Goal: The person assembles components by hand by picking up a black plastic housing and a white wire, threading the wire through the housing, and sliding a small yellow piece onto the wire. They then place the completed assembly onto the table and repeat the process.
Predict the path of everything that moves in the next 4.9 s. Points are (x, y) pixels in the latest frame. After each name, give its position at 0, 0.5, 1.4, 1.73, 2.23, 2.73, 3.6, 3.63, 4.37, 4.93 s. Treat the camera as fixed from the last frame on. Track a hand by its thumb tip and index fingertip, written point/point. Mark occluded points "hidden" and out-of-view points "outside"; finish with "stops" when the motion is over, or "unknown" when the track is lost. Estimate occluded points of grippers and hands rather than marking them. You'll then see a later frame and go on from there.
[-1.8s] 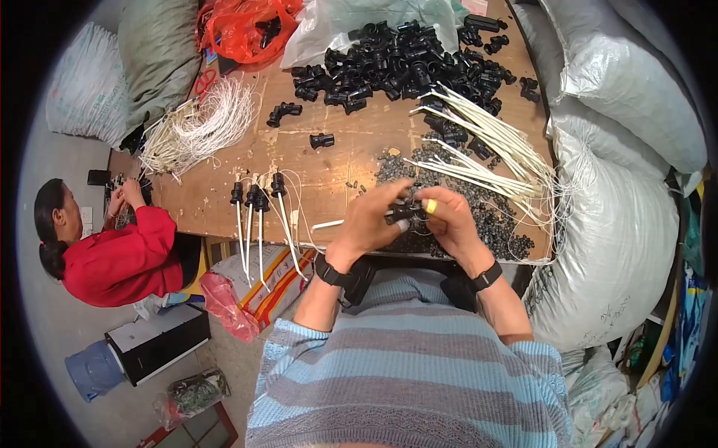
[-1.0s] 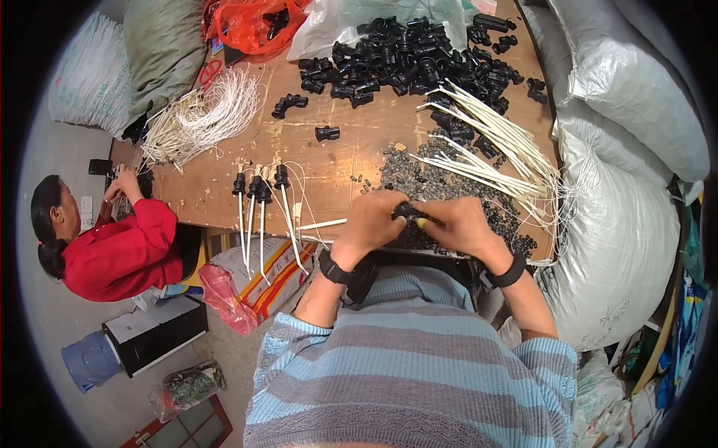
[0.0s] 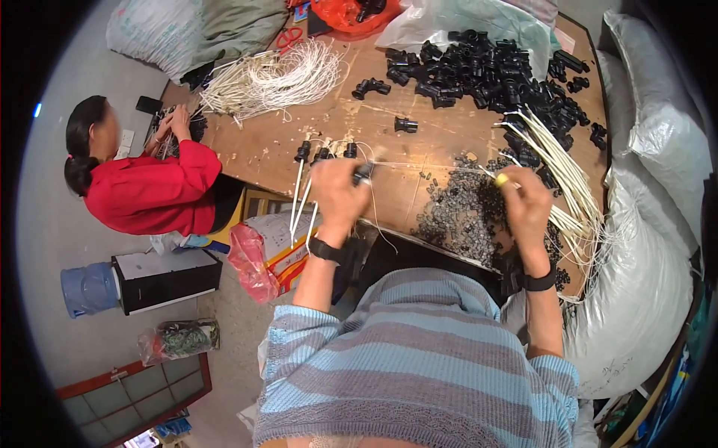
black housing with white corded rod: (362, 171) (346, 158) stops
black plastic housing: (406, 125) (406, 129) (463, 210) (428, 180) (445, 198) (458, 211) (462, 224) (463, 224) (464, 204) (458, 205)
white rod with cord: hidden hidden (451, 202) (437, 172) (422, 202) (425, 209) (436, 232) (437, 231) (416, 193) (400, 224)
left hand: (362, 176)/(358, 167) (397, 135)/(406, 115) (452, 211)/(472, 200) (433, 195)/(435, 188) (431, 206)/(446, 189) (438, 218)/(460, 203) (410, 174)/(424, 162) (411, 174)/(423, 164) (457, 204)/(464, 195) (451, 199)/(455, 196)
right hand: (496, 182)/(495, 179) (542, 220)/(546, 215) (482, 224)/(486, 214) (509, 218)/(511, 220) (476, 213)/(472, 205) (466, 219)/(467, 211) (472, 219)/(470, 213) (473, 217)/(472, 213) (472, 209)/(474, 212) (465, 222)/(467, 213)

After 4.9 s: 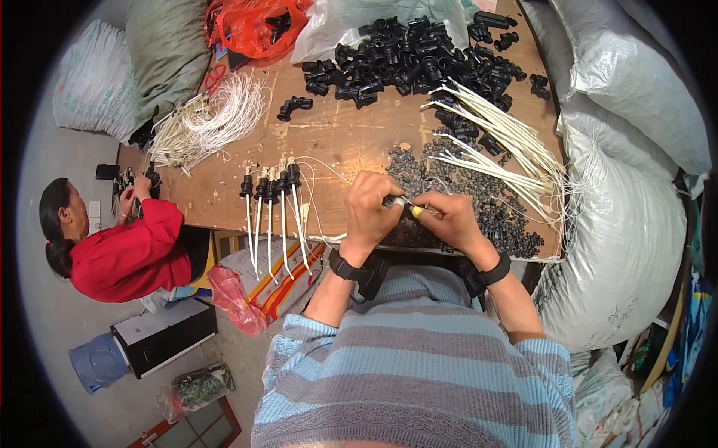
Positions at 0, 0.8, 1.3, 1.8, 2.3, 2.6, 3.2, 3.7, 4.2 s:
black housing with white corded rod: (284, 183) (284, 183) (284, 183) (284, 183) (284, 183) (283, 185) (308, 179) (309, 201) (308, 202)
black plastic housing: (396, 202) (408, 206) (411, 213) (233, 184) (237, 188) stops
white rod with cord: (342, 236) (339, 221) (334, 217) (238, 206) (235, 229) stops
left hand: (393, 196)/(395, 192) (404, 213)/(412, 196) (399, 215)/(408, 200) (238, 189)/(231, 179) (285, 212)/(275, 193) (286, 218)/(279, 196) (311, 211)/(297, 192) (318, 205)/(309, 184) (316, 207)/(306, 185)
right hand: (413, 214)/(413, 205) (431, 217)/(423, 202) (419, 217)/(422, 213) (379, 220)/(377, 209) (376, 229)/(377, 223) (363, 198)/(361, 186) (328, 168)/(324, 170) (324, 186)/(318, 181) (329, 181)/(326, 181)

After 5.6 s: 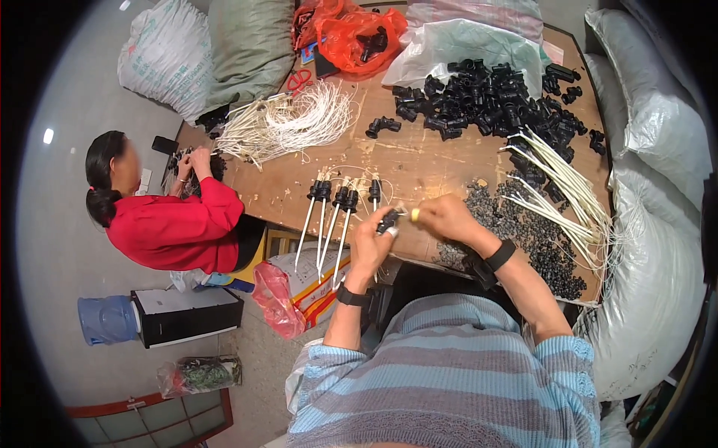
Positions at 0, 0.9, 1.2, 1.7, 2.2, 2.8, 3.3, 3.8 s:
black housing with white corded rod: (387, 222) (374, 189) stops
black plastic housing: hidden hidden hidden (450, 173) (445, 190) (448, 201) (444, 206) (462, 220)
white rod with cord: hidden hidden hidden (533, 210) (515, 203) (483, 224) (482, 223) (501, 233)
left hand: (392, 227)/(391, 205) (440, 140)/(445, 115) (449, 174)/(467, 154) (404, 198)/(409, 186) (443, 199)/(451, 182) (436, 205)/(457, 185) (434, 210)/(450, 187) (456, 218)/(476, 210)
right hand: (419, 214)/(421, 218) (438, 284)/(443, 280) (486, 268)/(484, 261) (559, 234)/(560, 224) (546, 236)/(546, 225) (516, 249)/(512, 238) (512, 250)/(509, 238) (522, 241)/(525, 220)

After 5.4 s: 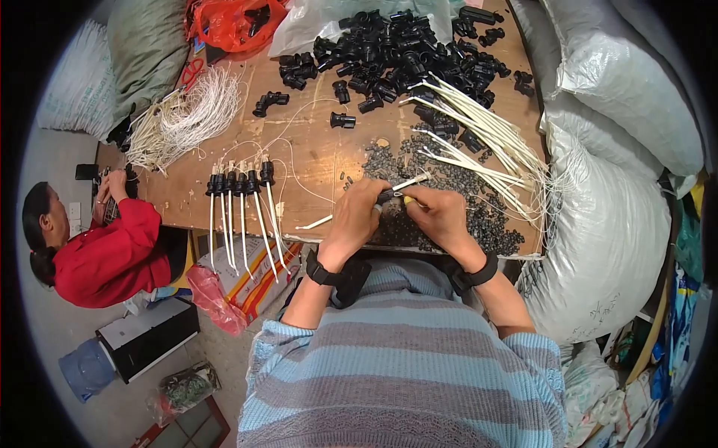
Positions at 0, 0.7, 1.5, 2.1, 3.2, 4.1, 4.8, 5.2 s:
black plastic housing: (385, 196) (392, 209) (397, 215) (399, 212) (401, 189) (395, 194) (405, 201) (398, 204)
white rod with cord: (361, 206) (332, 224) (356, 226) (361, 223) (347, 182) (337, 185) (331, 213) (319, 214)
left hand: (372, 207)/(385, 186) (383, 220)/(401, 186) (310, 201)/(311, 189) (337, 174)/(339, 162) (396, 192)/(401, 179) (394, 195)/(403, 180) (398, 209)/(405, 192) (385, 211)/(393, 196)

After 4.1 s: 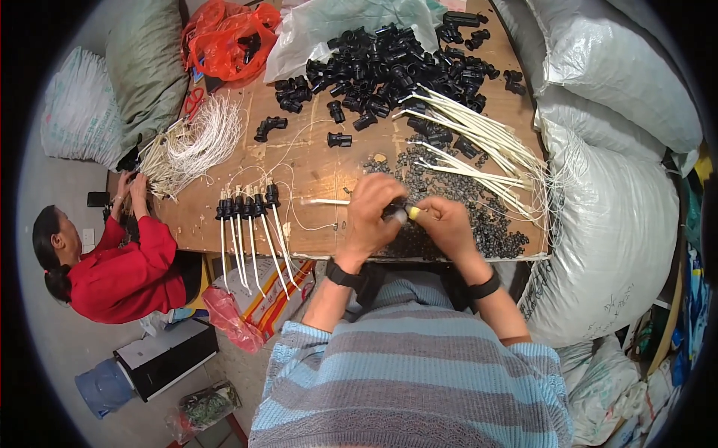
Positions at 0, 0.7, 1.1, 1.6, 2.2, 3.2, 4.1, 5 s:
black plastic housing: (395, 206) (404, 213) (396, 217) (329, 208) (259, 201) stops
white rod with cord: (337, 203) (333, 230) (322, 231) (297, 236) (269, 242) stops
black plastic housing: (339, 140) (339, 140) (339, 140) (339, 140) (355, 161) (345, 195) (383, 213) (383, 222)
white rod with cord: hidden hidden hidden hidden (425, 161) (353, 181) (322, 232) (316, 240)
left hand: (394, 207)/(401, 192) (399, 220)/(405, 203) (387, 224)/(393, 208) (280, 197)/(265, 175) (351, 169)/(358, 158) (355, 202)/(356, 194) (370, 223)/(385, 201) (375, 224)/(378, 217)
right hand: (418, 210)/(418, 205) (417, 222)/(413, 208) (404, 222)/(408, 215) (402, 228)/(401, 212) (468, 189)/(467, 180) (442, 212)/(446, 209) (402, 214)/(398, 208) (396, 225)/(387, 214)

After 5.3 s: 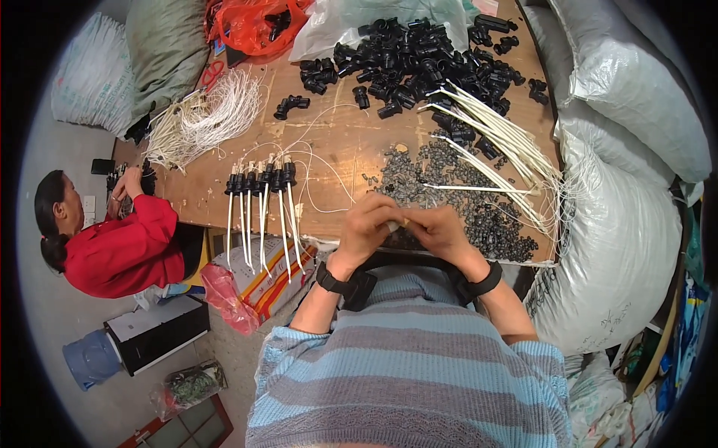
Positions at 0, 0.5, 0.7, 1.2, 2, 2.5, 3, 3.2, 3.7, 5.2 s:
black plastic housing: (402, 222) (418, 217) (420, 208) (410, 199) (407, 203) (394, 204) (289, 173) stops
white rod with cord: (356, 226) (389, 230) (355, 238) (349, 207) (334, 220) (317, 221) (292, 212) stops
black plastic housing: (389, 110) (389, 110) (389, 110) (389, 110) (389, 110) (389, 110) (389, 110) (381, 120) (359, 146) (390, 192)
white rod with cord: (477, 189) (477, 189) (477, 189) (477, 189) (477, 189) (477, 189) (477, 189) (477, 191) (436, 160) (369, 204)
left hand: (390, 219)/(397, 210) (363, 182)/(369, 174) (413, 205)/(424, 199) (401, 198)/(404, 192) (404, 209)/(410, 192) (382, 207)/(388, 196) (348, 162)/(347, 135) (378, 125)/(390, 108) (356, 150)/(360, 135) (379, 202)/(390, 181)
right hand: (407, 218)/(401, 212) (429, 205)/(428, 203) (423, 199)/(420, 196) (422, 203)/(423, 202) (423, 209)/(422, 195) (414, 204)/(413, 194) (454, 202)/(454, 183) (511, 192)/(510, 189) (458, 188)/(455, 176) (424, 201)/(420, 195)

